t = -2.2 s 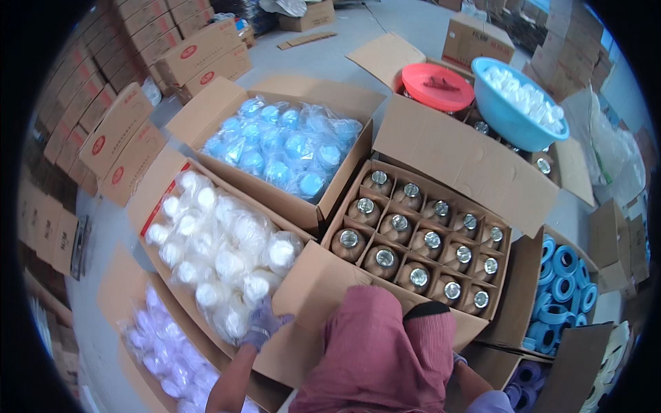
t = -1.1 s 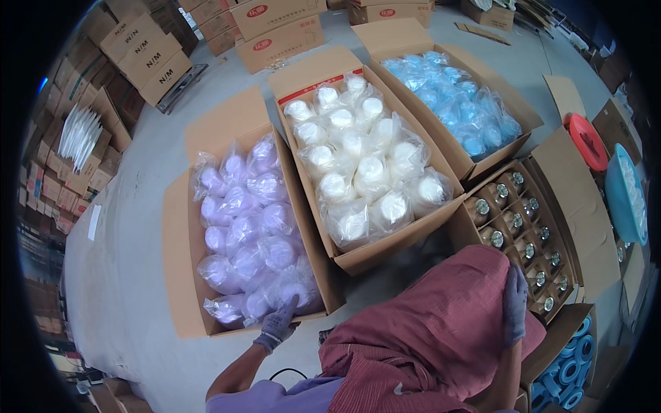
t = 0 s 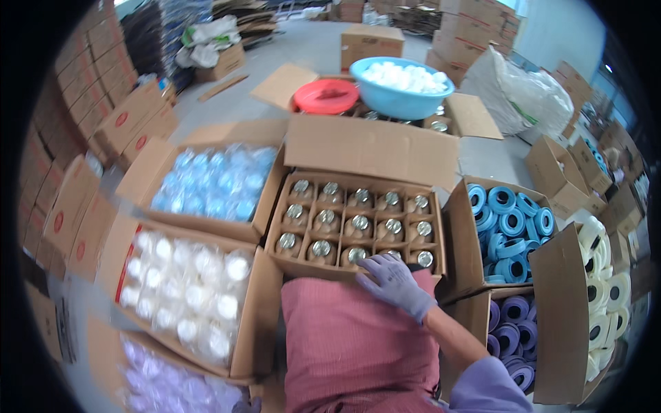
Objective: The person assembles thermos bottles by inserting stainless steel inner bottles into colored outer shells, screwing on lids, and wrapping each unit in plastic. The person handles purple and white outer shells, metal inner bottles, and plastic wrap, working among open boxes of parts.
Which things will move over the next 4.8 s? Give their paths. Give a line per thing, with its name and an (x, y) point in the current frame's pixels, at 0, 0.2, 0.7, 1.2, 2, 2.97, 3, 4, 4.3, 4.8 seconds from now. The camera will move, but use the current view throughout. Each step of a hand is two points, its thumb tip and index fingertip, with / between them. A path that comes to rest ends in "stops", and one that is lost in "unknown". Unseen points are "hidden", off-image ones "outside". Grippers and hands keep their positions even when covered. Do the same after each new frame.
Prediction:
light blue plastic basin of white caps: (402, 88) (402, 88) (402, 88) (403, 91) (385, 278) (393, 252) (398, 237) (404, 101) stops
cardboard box of purple shells: (176, 382) (145, 348) stops
white stopper cap: hidden hidden hidden hidden hidden hidden hidden (336, 240) (322, 248) (322, 248)
white stopper cap: hidden hidden hidden hidden hidden hidden hidden (393, 250) (429, 256) (425, 260)
left hand: (259, 404)/(242, 394) (245, 374)/(231, 365) (283, 267)/(278, 251) (356, 222)/(350, 208) (297, 261)/(324, 256) (297, 227)/(321, 218) (295, 206)/(321, 198) (330, 257)/(336, 242) (323, 262)/(317, 246) (329, 266)/(316, 244)
right hand: (360, 277)/(362, 262) (424, 267)/(425, 260) (426, 166)/(433, 151) (432, 100)/(440, 103) (455, 272)/(451, 246) (469, 259)/(475, 226) (474, 247)/(480, 217) (388, 268)/(392, 250) (423, 267)/(435, 261) (416, 275)/(428, 258)

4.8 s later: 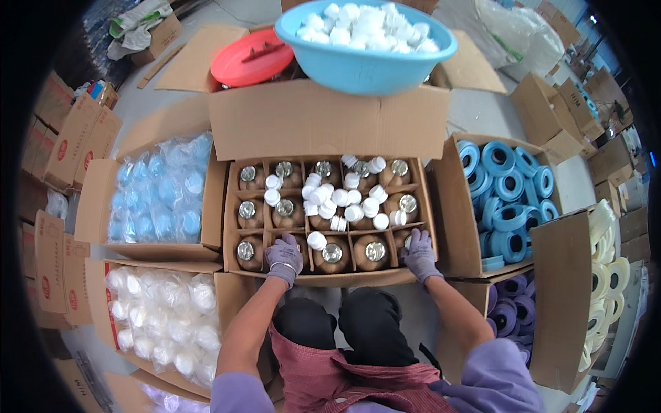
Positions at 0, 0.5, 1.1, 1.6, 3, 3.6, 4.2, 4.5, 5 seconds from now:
white stopper cap: (316, 241) (312, 236) (329, 238) hidden (329, 252) stops
left hand: (302, 258)/(282, 234) (319, 250)/(321, 240) (343, 250)/(333, 240) (350, 230)/(337, 222) (286, 215)/(278, 196) (256, 197)/(243, 203) (280, 209)/(267, 193) (274, 210)/(261, 193) (259, 175)/(253, 163)
right hand: (401, 252)/(413, 232) (391, 218)/(395, 210) (395, 215)/(407, 191) (395, 209)/(404, 193) (364, 250)/(364, 239) (398, 178)/(398, 167) (392, 164)/(394, 159) (381, 177)/(380, 164) (349, 175)/(359, 165)

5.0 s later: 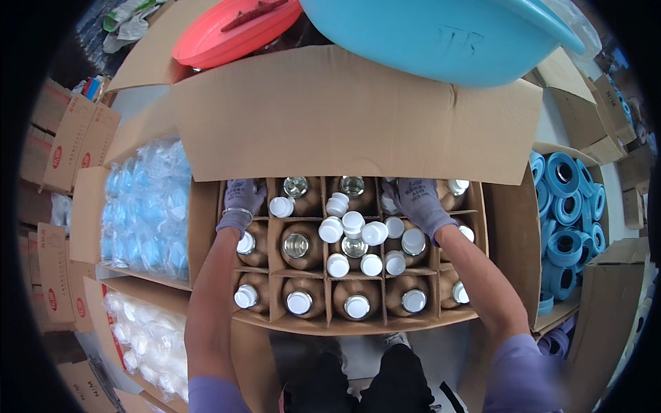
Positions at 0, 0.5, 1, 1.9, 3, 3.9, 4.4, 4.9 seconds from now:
left hand: (263, 182)/(254, 167) (347, 244)/(351, 206) (371, 66)/outside (334, 271)/(324, 251) (320, 245)/(302, 222) (363, 185)/(348, 166) (348, 197)/(339, 175) (304, 187)/(292, 167)
right hand: (384, 187)/(396, 172) (380, 254)/(380, 220) (425, 217)/(456, 153) (412, 256)/(417, 233) (359, 260)/(361, 237) (392, 227)/(389, 191) (400, 230)/(400, 203) (406, 214)/(397, 184)

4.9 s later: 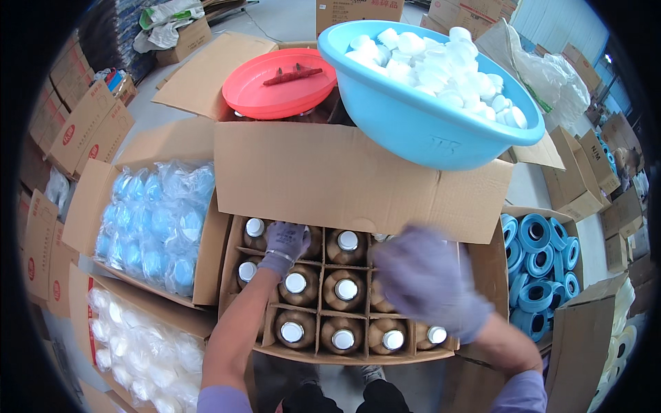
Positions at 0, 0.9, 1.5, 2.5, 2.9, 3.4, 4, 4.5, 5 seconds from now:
cardboard box of white shells: (147, 346) (147, 346) (147, 346) (147, 346) (164, 341) (157, 332) (175, 303) (160, 314) (160, 314)
left hand: (306, 233)/(298, 214) (272, 404)/(259, 390) outside outside outside outside (267, 405)/(245, 389) outside outside
right hand: (396, 260)/(392, 238) (532, 110)/(550, 68) outside outside (225, 358)/(248, 329) (202, 344)/(218, 322) (237, 290)/(242, 255) outside outside

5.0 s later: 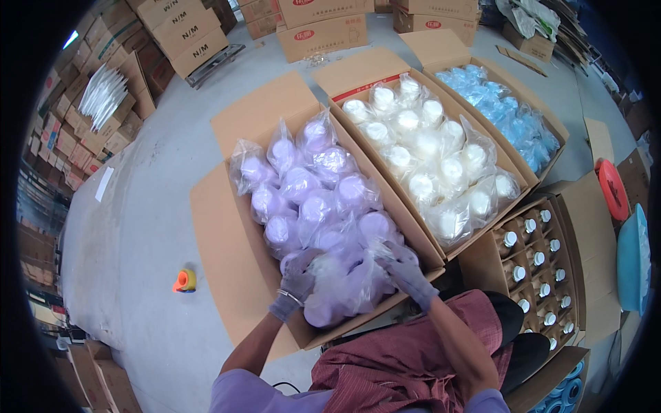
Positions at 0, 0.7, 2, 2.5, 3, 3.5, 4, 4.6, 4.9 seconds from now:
bunch of clear plastic bags: (349, 277) (531, 362) (415, 236) (517, 243) (487, 212) (531, 236) (540, 270) (513, 242) (540, 327)
left hand: (318, 269)/(325, 253) (338, 243)/(314, 208) (389, 242)/(393, 233) (302, 165)/(283, 145) (424, 220)/(430, 214) (340, 146)/(327, 139) (344, 196)/(340, 189) (513, 342)/(523, 331) (415, 266)/(422, 243)
right hand: (380, 269)/(378, 251) (522, 373)/(525, 368) (421, 266)/(433, 235) (544, 293)/(555, 295) (486, 270)/(506, 240) (561, 286)/(574, 281) (547, 319)/(564, 309) (525, 329)/(544, 310) (480, 385)/(489, 381)

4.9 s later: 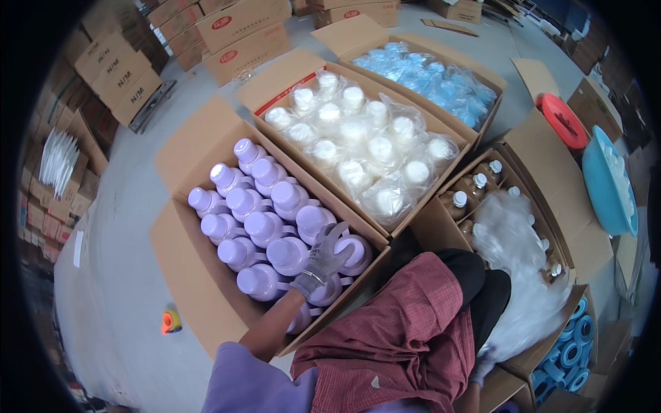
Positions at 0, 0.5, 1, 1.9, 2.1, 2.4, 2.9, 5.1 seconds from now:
bunch of clear plastic bags: (522, 274) (490, 357) (490, 357) (468, 353) (469, 357) (501, 369) stops
purple thermos outer shell: (352, 254) (335, 245) (497, 324) (503, 333) (503, 333) (503, 333) (503, 333) (493, 308)
purple cup lid: (351, 252) (283, 239) (378, 343) (492, 259) (506, 243) (478, 238) hidden hidden
silver inner bottle: hidden (519, 312) (519, 312) (519, 312) (519, 312) (517, 311) (575, 290) (572, 363)
white stopper cap: hidden (522, 312) (522, 312) (522, 312) (522, 312) (520, 310) (593, 326) (576, 367)
left hand: (355, 255)/(355, 231) (294, 265)/(281, 215) (405, 307)/(405, 279) (505, 255)/(497, 239) (514, 255)/(510, 220) (486, 250)/(489, 217) (539, 246)/(534, 254) (453, 295)/(457, 271)
right hand: (479, 348)/(488, 341) (518, 328)/(527, 316) (570, 332)/(559, 321) (462, 345)/(474, 342) (464, 343)/(465, 344) (500, 311)/(513, 304) (563, 306)/(584, 302) (518, 337)/(564, 309)

